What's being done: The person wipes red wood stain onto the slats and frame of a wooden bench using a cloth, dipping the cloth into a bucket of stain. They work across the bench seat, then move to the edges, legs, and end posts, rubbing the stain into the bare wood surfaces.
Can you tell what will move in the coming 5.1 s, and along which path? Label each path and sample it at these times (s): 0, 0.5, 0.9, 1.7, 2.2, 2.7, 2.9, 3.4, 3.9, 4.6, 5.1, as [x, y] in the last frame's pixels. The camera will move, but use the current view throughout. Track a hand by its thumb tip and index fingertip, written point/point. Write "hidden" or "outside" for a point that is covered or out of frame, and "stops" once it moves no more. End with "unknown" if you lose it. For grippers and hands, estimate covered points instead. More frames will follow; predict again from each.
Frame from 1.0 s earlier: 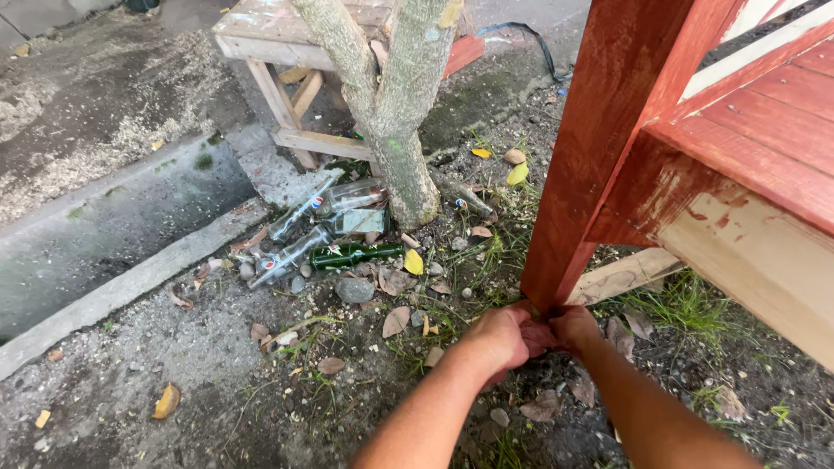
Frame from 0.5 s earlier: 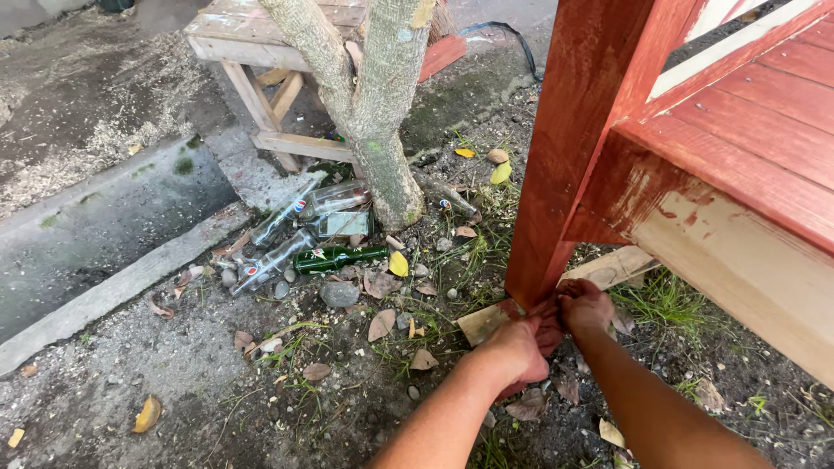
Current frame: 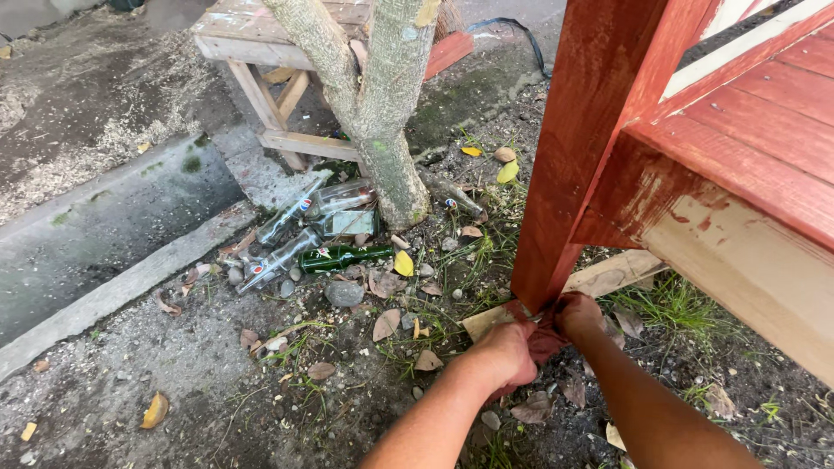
red-stained cloth: [542, 340] [525, 347] [543, 329] [540, 290] [521, 252] [545, 198] [516, 178] [565, 137] [525, 254] [511, 301] [526, 299]
left hand: [523, 370]/[535, 323] [514, 357]/[524, 317] [508, 365]/[529, 320] [526, 307]/[527, 293] [508, 230]/[498, 227] [579, 220]/[529, 177] [534, 162]/[498, 131] [586, 160]/[538, 123] [551, 252]/[498, 226] [520, 284]/[489, 271] [516, 270]/[497, 252]
right hand: [549, 302]/[546, 295] [504, 320]/[499, 316] [570, 295]/[570, 290] [571, 250]/[564, 230] [589, 262]/[568, 255] [577, 218]/[539, 222] [653, 197]/[602, 216] [717, 140]/[705, 140] [735, 136]/[739, 142] [711, 157]/[720, 152] [732, 155]/[708, 139]

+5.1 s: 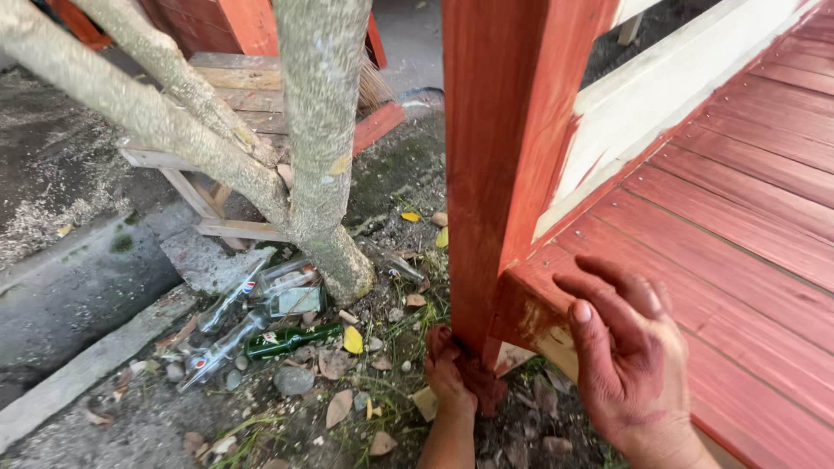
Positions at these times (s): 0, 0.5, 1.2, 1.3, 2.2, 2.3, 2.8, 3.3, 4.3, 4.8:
red-stained cloth: [467, 369] [472, 330] [478, 233] [481, 204] outside outside [528, 342] [525, 328] outside [506, 395]
left hand: [454, 343]/[437, 323] [454, 303]/[429, 276] [442, 181]/[414, 170] [435, 150]/[410, 143] outside outside [520, 268]/[510, 273] [458, 311]/[506, 289] outside [501, 352]/[457, 335]
right hand: [577, 302]/[565, 279] [616, 305]/[593, 244] outside/[753, 253] outside/[761, 238] outside/[807, 243] outside/[806, 258] outside/[791, 261] [788, 322]/[747, 309] outside outside

